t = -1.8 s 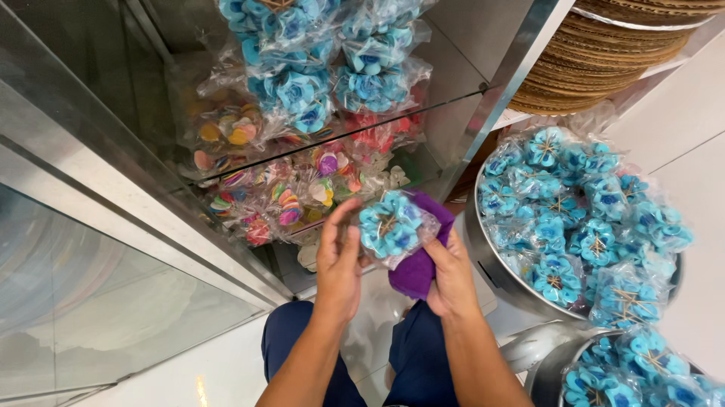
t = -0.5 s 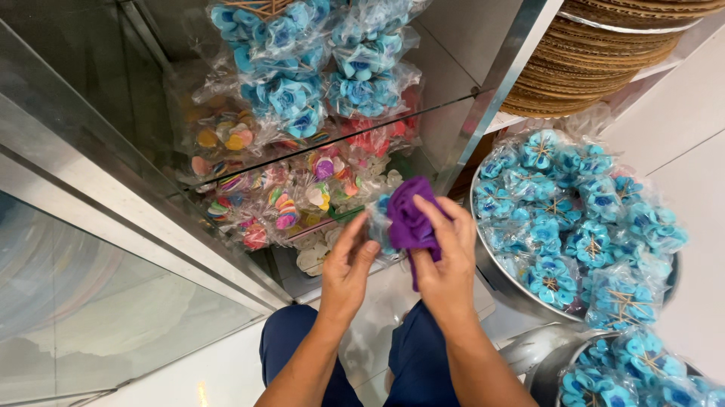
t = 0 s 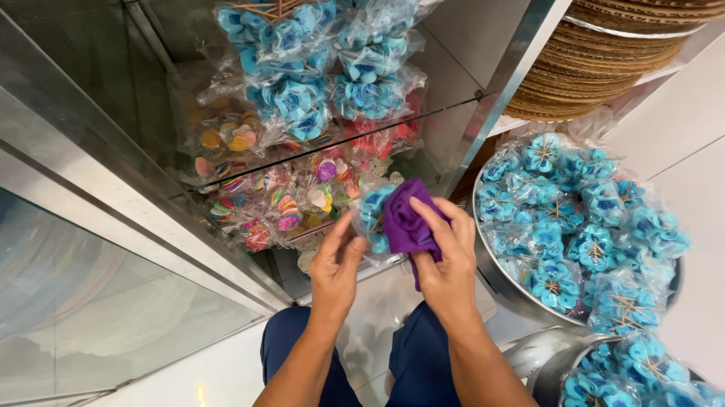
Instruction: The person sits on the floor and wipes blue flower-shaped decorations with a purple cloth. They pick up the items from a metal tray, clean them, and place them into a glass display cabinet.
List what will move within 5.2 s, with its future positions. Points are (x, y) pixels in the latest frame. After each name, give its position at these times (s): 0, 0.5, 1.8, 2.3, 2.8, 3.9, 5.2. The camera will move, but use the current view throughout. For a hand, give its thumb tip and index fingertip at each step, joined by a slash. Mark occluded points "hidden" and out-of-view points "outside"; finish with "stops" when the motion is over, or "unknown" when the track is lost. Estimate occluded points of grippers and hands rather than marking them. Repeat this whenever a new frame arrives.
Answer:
purple cloth: (409, 222) (382, 249) (288, 174) (275, 155) (272, 161) (297, 184) (547, 265)
packet of blue flowers: (376, 219) (372, 206) (218, 124) (210, 123) (208, 122) (213, 133) (217, 135)
left hand: (362, 242)/(353, 211) (355, 244)/(341, 209) (231, 170)/(169, 150) (235, 164)/(165, 151) (233, 157)/(190, 111) (231, 180)/(213, 148) (484, 221)/(512, 204)
right hand: (414, 238)/(414, 202) (392, 263)/(378, 230) (314, 194)/(276, 150) (296, 176)/(266, 132) (302, 185)/(262, 141) (327, 209)/(291, 168) (569, 271)/(577, 265)

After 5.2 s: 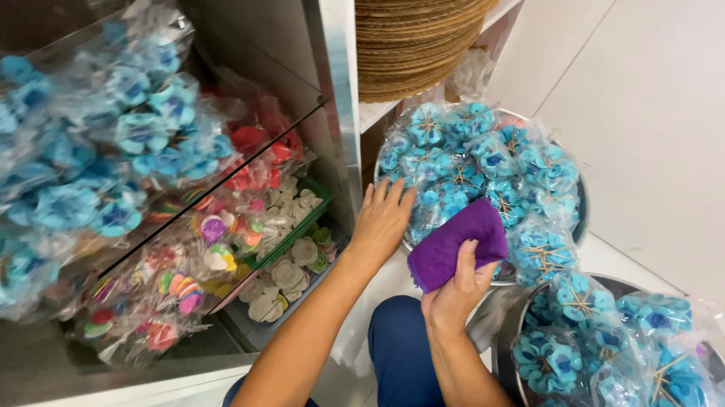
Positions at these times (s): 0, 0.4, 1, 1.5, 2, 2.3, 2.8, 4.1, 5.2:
purple cloth: (455, 243) (456, 246) (431, 234) (326, 266) (290, 278) (311, 268) (282, 308) (272, 315) (281, 285)
packet of blue flowers: (421, 213) (423, 209) (391, 205) (306, 225) (285, 240) (281, 260) (286, 251) (276, 251) (258, 264)
left hand: (393, 212)/(412, 187) (395, 202)/(403, 201) (381, 217)/(370, 201) (307, 254)/(291, 227) (305, 284)/(278, 253) (297, 293)/(270, 261) (299, 296)/(271, 264) (290, 297)/(258, 270) (271, 299)/(254, 271)
right hand: (474, 243)/(482, 232) (474, 246)/(482, 235) (426, 231)/(452, 206) (338, 282)/(320, 254) (320, 292)/(281, 269) (335, 283)/(304, 255) (314, 304)/(261, 303) (308, 313)/(255, 307) (316, 292)/(271, 276)

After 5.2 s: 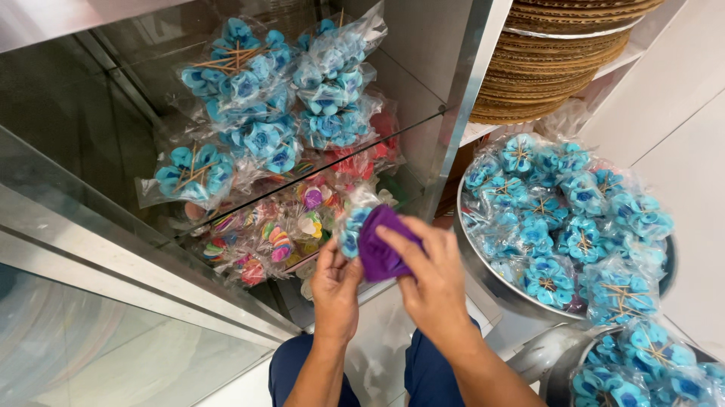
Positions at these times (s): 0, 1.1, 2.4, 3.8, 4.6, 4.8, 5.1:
purple cloth: (384, 243) (421, 232) (395, 256) (393, 260) (396, 239) (410, 221) (383, 252)
packet of blue flowers: (358, 227) (369, 236) (371, 230) (367, 229) (375, 252) (386, 251) (371, 232)
left hand: (362, 259)/(350, 234) (354, 263)/(343, 232) (365, 260)/(351, 226) (361, 260)/(347, 225) (384, 271)/(370, 237) (384, 272)/(373, 235) (380, 273)/(357, 232)
right hand: (407, 260)/(383, 231) (420, 244)/(420, 213) (413, 272)/(394, 243) (415, 276)/(387, 247) (412, 258)/(392, 224) (415, 237)/(408, 203) (398, 269)/(377, 240)

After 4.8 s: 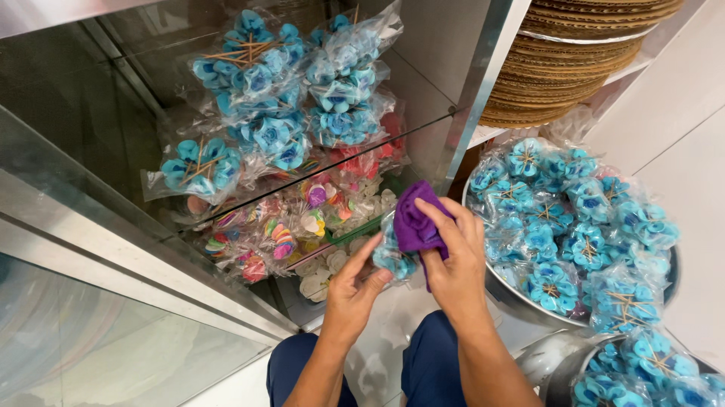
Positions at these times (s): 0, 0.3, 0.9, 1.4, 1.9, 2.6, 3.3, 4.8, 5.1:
purple cloth: (419, 222) (392, 252) (405, 235) (395, 285) (404, 267) (381, 270) (379, 274) (379, 264) (379, 289)
packet of blue flowers: (393, 251) (378, 231) (376, 243) (382, 239) (386, 237) (393, 228) (377, 229) (384, 224) (377, 231)
left hand: (390, 272)/(380, 234) (386, 273)/(364, 231) (381, 267)/(370, 232) (342, 250)/(364, 236) (360, 264)/(376, 243) (348, 261)/(367, 279) (333, 259)/(354, 237) (337, 257)/(358, 237) (329, 257)/(352, 238)
right hand: (423, 237)/(418, 203) (405, 270)/(386, 240) (414, 256)/(403, 223) (432, 295)/(383, 274) (431, 278)/(397, 250) (407, 283)/(370, 256) (400, 279)/(367, 264) (397, 271)/(367, 252) (396, 287)/(364, 275)

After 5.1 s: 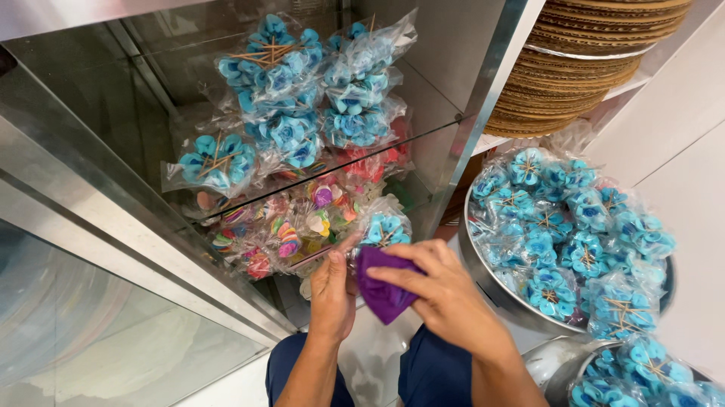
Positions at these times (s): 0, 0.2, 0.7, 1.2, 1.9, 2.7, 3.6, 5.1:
purple cloth: (386, 284) (413, 242) (403, 246) (399, 245) (383, 287) (374, 236) (300, 198) (385, 164)
packet of blue flowers: (384, 231) (381, 260) (379, 259) (373, 259) (372, 234) (338, 210) (168, 125) (121, 142)
left hand: (337, 254)/(359, 237) (353, 260)/(375, 246) (359, 261)/(376, 243) (355, 260)/(371, 242) (328, 252)/(350, 237) (349, 257)/(324, 217) (204, 171)/(202, 143) (265, 53)/(201, 4)
right hand: (403, 284)/(373, 269) (441, 258)/(407, 226) (429, 258)/(394, 231) (426, 259)/(389, 231) (403, 288)/(366, 279) (390, 252)/(364, 218) (278, 191)/(272, 146) (378, 162)/(380, 123)

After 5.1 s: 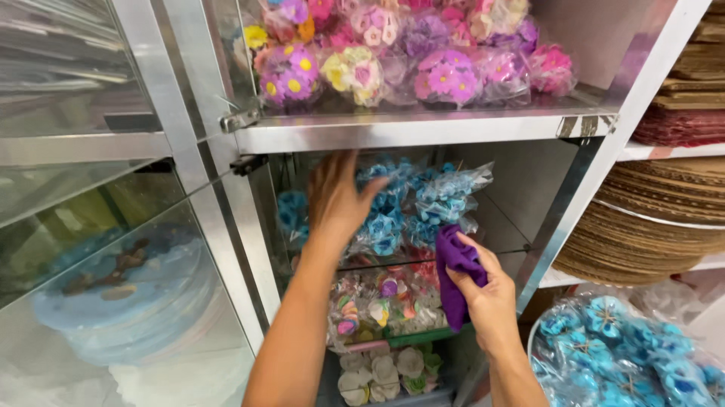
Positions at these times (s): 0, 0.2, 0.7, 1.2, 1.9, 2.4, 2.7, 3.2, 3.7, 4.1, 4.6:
purple cloth: (457, 271) (457, 274) (455, 264) (447, 247) (444, 246) (442, 247) (438, 241) (431, 239) (424, 250) (405, 267) (373, 268)
packet of blue flowers: (292, 213) (292, 213) (292, 213) (292, 213) (292, 213) (292, 213) (292, 213) (292, 213) (282, 212) (276, 221) (294, 216)
stack of blue flower packets: (383, 209) (386, 207) (388, 203) (391, 203) (392, 203) (380, 198) (379, 195) stops
stack of blue flower packets: (446, 203) (446, 203) (446, 203) (439, 198) (437, 194) (433, 193) stops
left hand: (386, 176)/(354, 143) (396, 200)/(377, 165) (367, 204)/(379, 173) (386, 211)/(385, 178) (385, 228)/(389, 172) (381, 229)/(401, 202) (370, 223)/(394, 195) (379, 221)/(386, 202) (311, 201)/(314, 199) (305, 178)/(297, 176) (331, 212)/(329, 214)
right hand: (450, 268)/(458, 238) (449, 272)/(456, 240) (449, 270)/(455, 236) (448, 261)/(446, 231) (444, 254)/(439, 231) (439, 253)/(434, 231) (431, 243)/(426, 225) (423, 243)/(419, 223) (424, 258)/(419, 231) (405, 275)/(391, 246) (370, 276)/(357, 247)

